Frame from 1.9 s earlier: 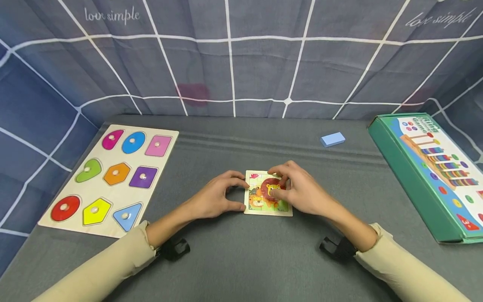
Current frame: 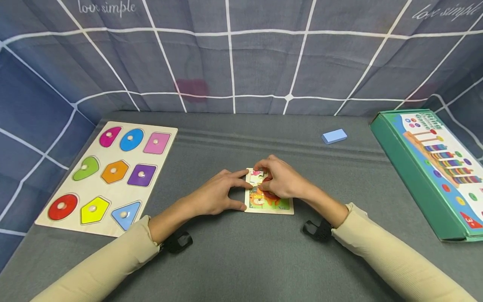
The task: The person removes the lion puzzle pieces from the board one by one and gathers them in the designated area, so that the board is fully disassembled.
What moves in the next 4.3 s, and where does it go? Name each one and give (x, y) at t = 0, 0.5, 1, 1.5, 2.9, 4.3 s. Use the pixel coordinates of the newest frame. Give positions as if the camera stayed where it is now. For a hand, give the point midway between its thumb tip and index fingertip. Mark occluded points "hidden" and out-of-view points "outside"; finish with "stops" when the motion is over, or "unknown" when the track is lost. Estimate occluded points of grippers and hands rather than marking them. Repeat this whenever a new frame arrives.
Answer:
jigsaw corner piece with pink bird: (257, 176) (257, 175) (261, 177) (277, 175) (304, 176) (306, 174)
right hand: (255, 179) (255, 177) (260, 177) (273, 177) (302, 177) (262, 182)

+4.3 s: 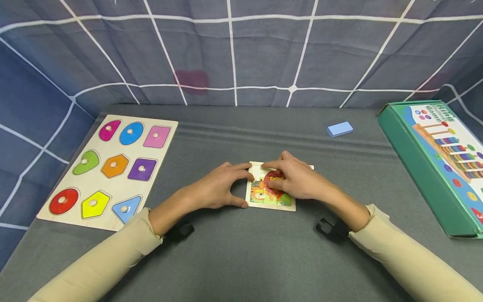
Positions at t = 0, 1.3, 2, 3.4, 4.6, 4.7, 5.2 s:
jigsaw edge piece with top of lion's mane: (271, 171) (271, 172) (280, 171) (326, 171) stops
right hand: (264, 177) (267, 177) (272, 170) (323, 172) (326, 171) (326, 170) (299, 169)

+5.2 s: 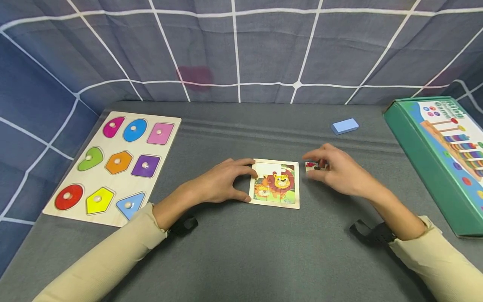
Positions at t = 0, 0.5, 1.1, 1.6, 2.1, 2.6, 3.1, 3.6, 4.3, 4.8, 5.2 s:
jigsaw corner piece with leaves and mane: (288, 169) (288, 169) (289, 171) (290, 171) (290, 170) (290, 170) (290, 169) (297, 169) (327, 173) (352, 173) (351, 173)
right hand: (303, 167) (283, 179) (284, 180) (284, 180) (284, 178) (283, 176) (282, 171) (291, 168) (321, 173) (349, 173) (348, 171)

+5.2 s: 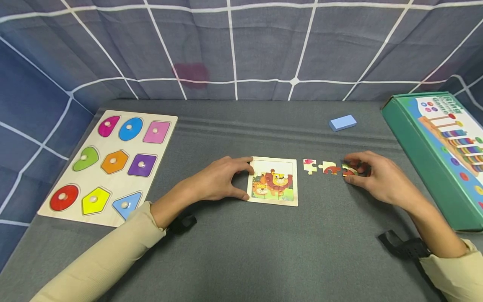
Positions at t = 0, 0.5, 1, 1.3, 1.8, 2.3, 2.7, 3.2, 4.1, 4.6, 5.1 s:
jigsaw edge piece with grass and cub's ears: (258, 180) (258, 180) (258, 180) (258, 180) (258, 180) (258, 179) (259, 179) (259, 178) (260, 178) (267, 177) (287, 176)
right hand: (346, 168) (344, 168) (320, 171) (283, 177) (261, 181) (261, 183) (260, 181) (260, 181) (259, 180) (267, 179) (282, 178)

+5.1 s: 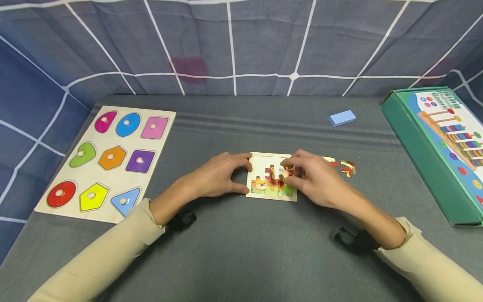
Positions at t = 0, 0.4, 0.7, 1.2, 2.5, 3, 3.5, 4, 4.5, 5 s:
jigsaw edge piece with grass and cub's ears: (287, 172) (299, 174) (310, 176) stops
right hand: (282, 174) (298, 174) (310, 177) (311, 181) (311, 182) (290, 179) (268, 177) (269, 177) (267, 174) (270, 172)

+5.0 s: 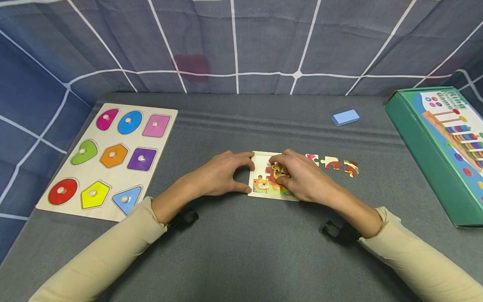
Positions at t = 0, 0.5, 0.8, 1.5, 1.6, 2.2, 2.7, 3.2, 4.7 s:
jigsaw center piece with lion's face: (275, 172) (275, 173) (276, 172) (292, 175) (298, 177) (324, 181) (333, 184) (334, 183) hidden
right hand: (272, 171) (273, 173) (272, 174) (291, 178) (296, 179) (323, 181) (331, 184) (332, 182) (283, 179)

